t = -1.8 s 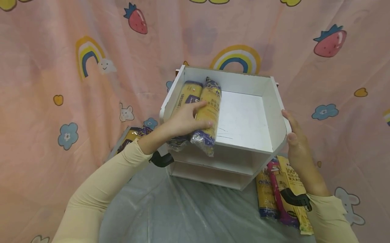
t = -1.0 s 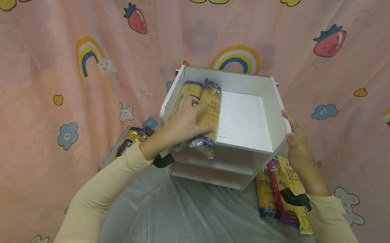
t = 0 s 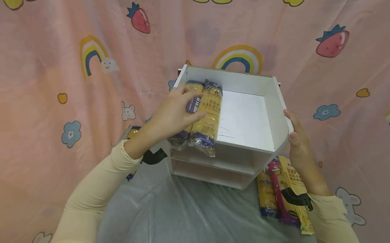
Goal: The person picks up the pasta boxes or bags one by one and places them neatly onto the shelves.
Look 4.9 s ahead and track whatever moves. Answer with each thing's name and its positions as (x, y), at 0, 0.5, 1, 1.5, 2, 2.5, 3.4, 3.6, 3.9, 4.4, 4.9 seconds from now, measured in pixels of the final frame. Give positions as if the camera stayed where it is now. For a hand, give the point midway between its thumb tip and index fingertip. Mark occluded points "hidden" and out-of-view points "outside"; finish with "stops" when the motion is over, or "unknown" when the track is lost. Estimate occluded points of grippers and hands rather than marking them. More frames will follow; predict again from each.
yellow spaghetti bag with patterned blue ends: (130, 175) (130, 175) (130, 175) (130, 175) (130, 175) (130, 175) (139, 150) (139, 150) (140, 150) stops
left hand: (210, 106) (194, 95) (154, 88) (146, 100) (143, 119) (142, 136) (141, 147) (141, 148) (143, 149) (146, 150) (148, 150)

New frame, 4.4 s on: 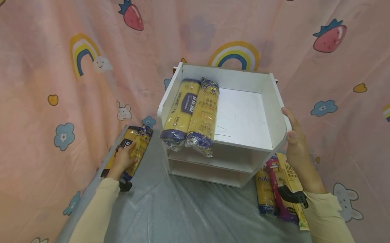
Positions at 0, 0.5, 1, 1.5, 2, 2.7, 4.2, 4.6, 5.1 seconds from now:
yellow spaghetti bag with patterned blue ends: (137, 152) (138, 152) (137, 152) (136, 152) (138, 152) (143, 144) (143, 107) (142, 101) (145, 91)
left hand: (143, 150) (144, 150) (144, 150) (144, 152) (145, 150) (147, 143) (142, 106) (141, 98) (142, 88)

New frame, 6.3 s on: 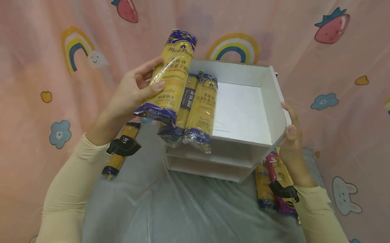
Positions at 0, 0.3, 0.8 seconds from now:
yellow spaghetti bag with patterned blue ends: (171, 78) (183, 79) (203, 85)
left hand: (171, 71) (185, 72) (205, 76)

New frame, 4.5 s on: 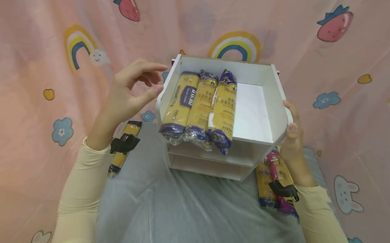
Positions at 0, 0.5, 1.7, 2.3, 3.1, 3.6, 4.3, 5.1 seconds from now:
left hand: (170, 79) (151, 91) (134, 125) (133, 137) (130, 143) stops

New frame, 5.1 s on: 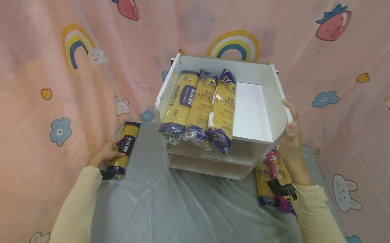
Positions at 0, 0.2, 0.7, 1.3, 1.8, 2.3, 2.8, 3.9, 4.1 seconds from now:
La Sicilia spaghetti bag with dark navy label: (125, 148) (126, 148) (129, 142) (131, 128) (133, 118) (134, 102) (136, 84) (181, 70) (192, 74)
left hand: (131, 145) (132, 144) (136, 138) (137, 123) (139, 112) (138, 95) (141, 75) (186, 57) (197, 59)

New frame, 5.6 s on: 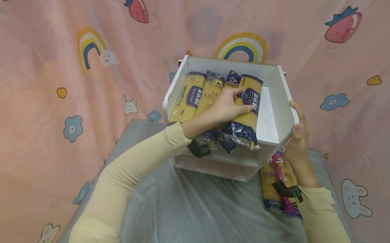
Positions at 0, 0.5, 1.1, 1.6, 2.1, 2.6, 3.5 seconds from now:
left hand: (252, 98) (253, 104) (254, 105) (253, 111) (249, 107) (212, 87) (177, 98)
right hand: (294, 112) (295, 112) (296, 113) (296, 112) (296, 113) (297, 113) (311, 134)

